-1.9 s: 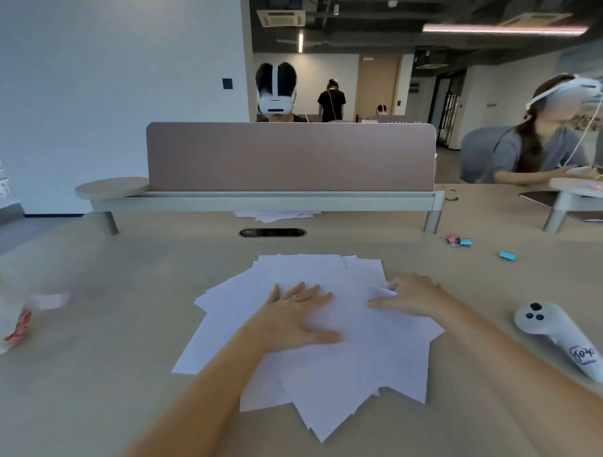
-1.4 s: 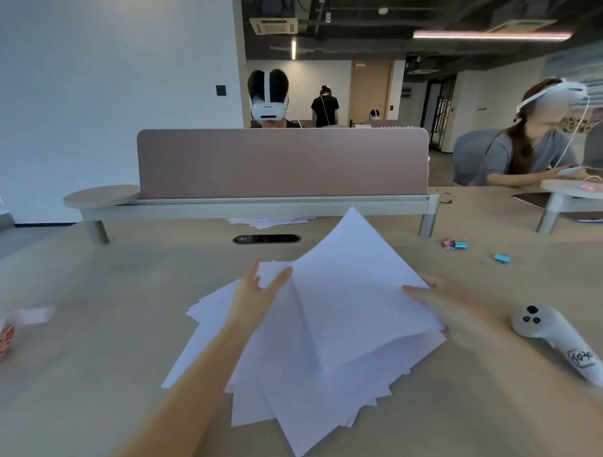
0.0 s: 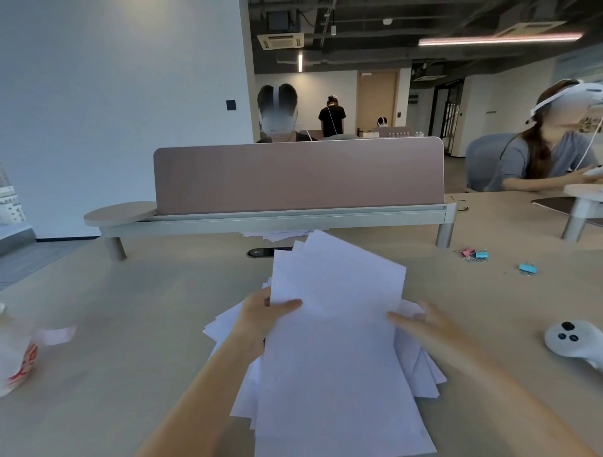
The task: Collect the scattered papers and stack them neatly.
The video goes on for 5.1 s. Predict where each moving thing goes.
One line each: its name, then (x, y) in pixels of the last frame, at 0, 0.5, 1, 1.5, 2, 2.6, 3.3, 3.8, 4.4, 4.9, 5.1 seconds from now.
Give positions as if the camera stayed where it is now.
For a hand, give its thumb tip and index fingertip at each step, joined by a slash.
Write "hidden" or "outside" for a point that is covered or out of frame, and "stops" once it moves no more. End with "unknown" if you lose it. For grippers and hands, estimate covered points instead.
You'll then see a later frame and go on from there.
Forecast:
stack of white paper sheets: (334, 339) (325, 327) (319, 329) (319, 318) (320, 315) (319, 309) (301, 308) (296, 305) (300, 311) stops
left hand: (300, 305)/(294, 297) (281, 305)/(288, 301) (269, 306)/(276, 298) (265, 305)/(272, 297) (266, 303)/(273, 298) (272, 292)/(272, 279) (265, 298)/(266, 289) (262, 296)/(263, 288) (267, 291)/(250, 268) (260, 294)/(259, 279) (261, 294)/(259, 279)
right hand: (386, 313)/(402, 296) (356, 279)/(349, 288) (368, 318)/(388, 317) (363, 298)/(366, 303) (371, 288)/(378, 295) (365, 271)/(357, 263) (354, 303)/(366, 313) (343, 305)/(338, 306) (335, 263)/(316, 268) (354, 315)/(379, 293) (364, 316)/(382, 310)

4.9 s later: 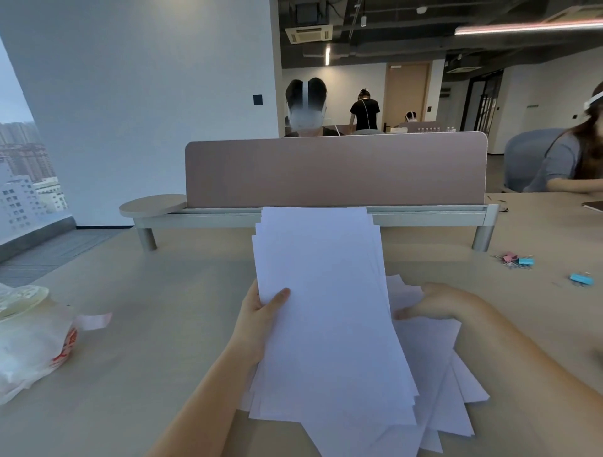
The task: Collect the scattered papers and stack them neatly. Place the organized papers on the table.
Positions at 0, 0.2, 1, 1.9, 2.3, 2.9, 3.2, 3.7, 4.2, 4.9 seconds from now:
stack of white paper sheets: (328, 313) (329, 313) (332, 317) (335, 292) (327, 287) (351, 267) (367, 272) (439, 226) (327, 318) (327, 323)
left hand: (287, 292)/(286, 277) (288, 292)/(286, 276) (289, 293)/(290, 281) (280, 282)/(286, 274) (280, 265)/(286, 265) (311, 244)/(306, 235) (329, 332)/(311, 302) (327, 311)/(316, 291) (291, 298)/(293, 292) (286, 297)/(285, 292)
right hand: (385, 319)/(410, 297) (395, 321)/(414, 315) (419, 263)/(413, 269) (408, 234)/(400, 231) (382, 242)/(374, 235) (384, 255)/(378, 246) (400, 256)/(396, 249) (462, 236)/(456, 233) (374, 269)/(358, 282) (388, 303)/(371, 296)

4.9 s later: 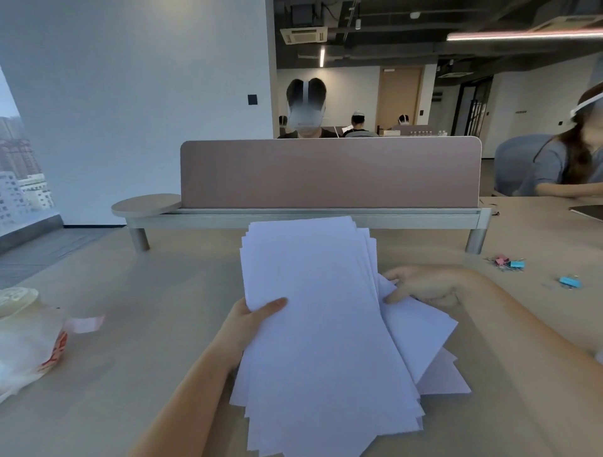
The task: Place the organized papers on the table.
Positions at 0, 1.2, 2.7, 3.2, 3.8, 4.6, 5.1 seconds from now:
stack of white paper sheets: (325, 325) (322, 318) (324, 313) (326, 314) (310, 315) (308, 316) (316, 315)
left hand: (284, 299)/(283, 295) (269, 279)/(266, 275) (281, 289)/(284, 287) (283, 282)/(262, 259) (266, 290)/(268, 279) (267, 289)/(269, 279) (270, 285)/(275, 276)
right hand: (385, 305)/(369, 299) (344, 287)/(344, 262) (377, 277)/(366, 267) (353, 277)/(349, 270) (379, 319)/(382, 323) (364, 308)/(360, 301) (365, 286)/(349, 294)

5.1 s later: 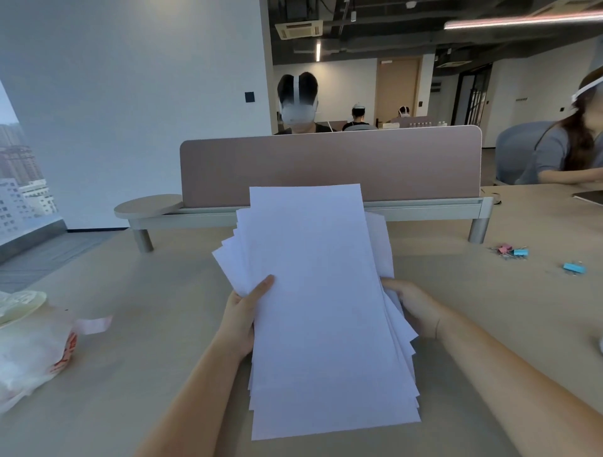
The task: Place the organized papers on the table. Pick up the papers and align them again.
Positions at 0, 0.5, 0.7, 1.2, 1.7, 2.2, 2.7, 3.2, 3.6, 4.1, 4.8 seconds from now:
stack of white paper sheets: (320, 309) (322, 318) (326, 323) (333, 311) (341, 276) (339, 314) (330, 313) (325, 309) (337, 298) (335, 335) (328, 335)
left hand: (274, 280)/(279, 272) (280, 281)/(272, 266) (283, 284)/(266, 259) (270, 274)/(288, 283) (298, 294)/(299, 291) (279, 309)/(279, 308) (278, 294)/(274, 297) (269, 304)/(266, 286) (301, 295)/(301, 285) (295, 280)/(293, 291) (289, 260)/(283, 272)
right hand: (368, 279)/(353, 287) (353, 253)/(346, 250) (364, 266)/(354, 266) (369, 267)/(362, 258) (384, 260)/(380, 255) (414, 294)/(403, 294) (380, 277)/(399, 281) (400, 277)/(416, 316) (365, 294)/(354, 289) (362, 291)/(354, 296) (364, 306)/(358, 298)

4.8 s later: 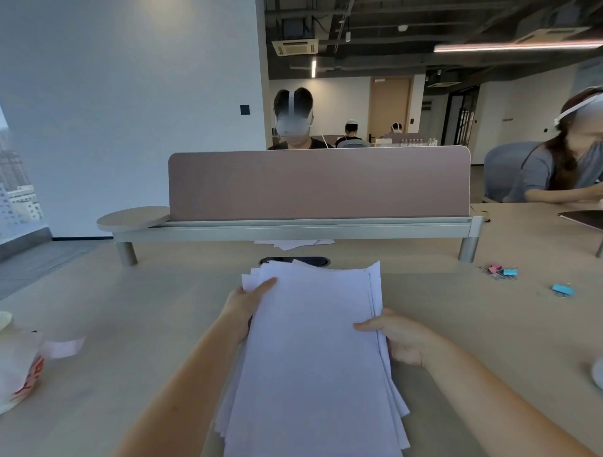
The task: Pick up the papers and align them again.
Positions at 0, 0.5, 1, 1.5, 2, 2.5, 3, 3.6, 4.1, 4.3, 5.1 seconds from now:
stack of white paper sheets: (316, 358) (334, 248) (335, 281) (337, 267) (334, 284) (327, 291) (329, 293) (329, 278) (328, 261) (336, 259) (326, 262)
left hand: (277, 278)/(271, 290) (279, 237)/(275, 231) (291, 258)/(280, 290) (300, 258)/(301, 258) (278, 248)/(271, 249) (266, 284)/(263, 285) (271, 289)/(264, 280) (254, 266)/(205, 231) (285, 246)/(288, 261) (294, 257)/(294, 264) (279, 254)/(241, 235)
right hand: (353, 328)/(347, 319) (385, 233)/(382, 220) (386, 259)/(383, 245) (383, 273)/(382, 250) (345, 224)/(335, 219) (403, 275)/(402, 261) (398, 290)/(399, 273) (404, 265)/(395, 259) (390, 221)/(430, 179) (390, 250)/(387, 228) (391, 266)/(379, 258)

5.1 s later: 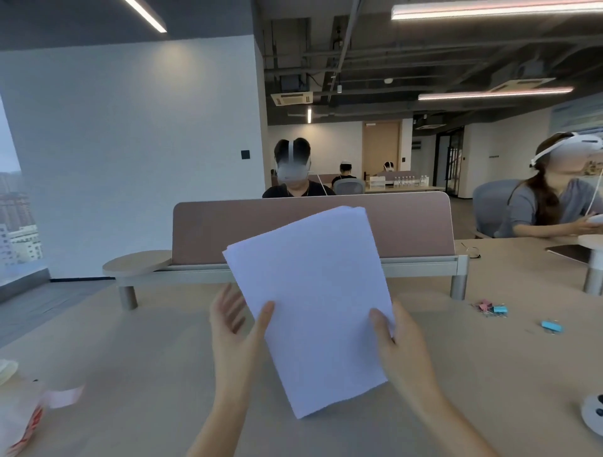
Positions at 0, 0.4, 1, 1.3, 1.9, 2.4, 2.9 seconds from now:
stack of white paper sheets: (316, 306) (325, 324) (328, 333) (328, 336) (352, 322) (389, 315) (436, 347)
left hand: (272, 300)/(238, 281) (281, 300)/(277, 307) (267, 317)/(269, 320) (274, 330)/(273, 332) (300, 310)/(301, 320) (341, 319)/(347, 320) (395, 337)/(400, 342)
right hand: (375, 308)/(364, 301) (366, 272)/(359, 241) (395, 328)/(394, 312) (392, 341)/(389, 325) (387, 261)/(385, 257) (439, 359)/(424, 324) (475, 337)/(472, 341)

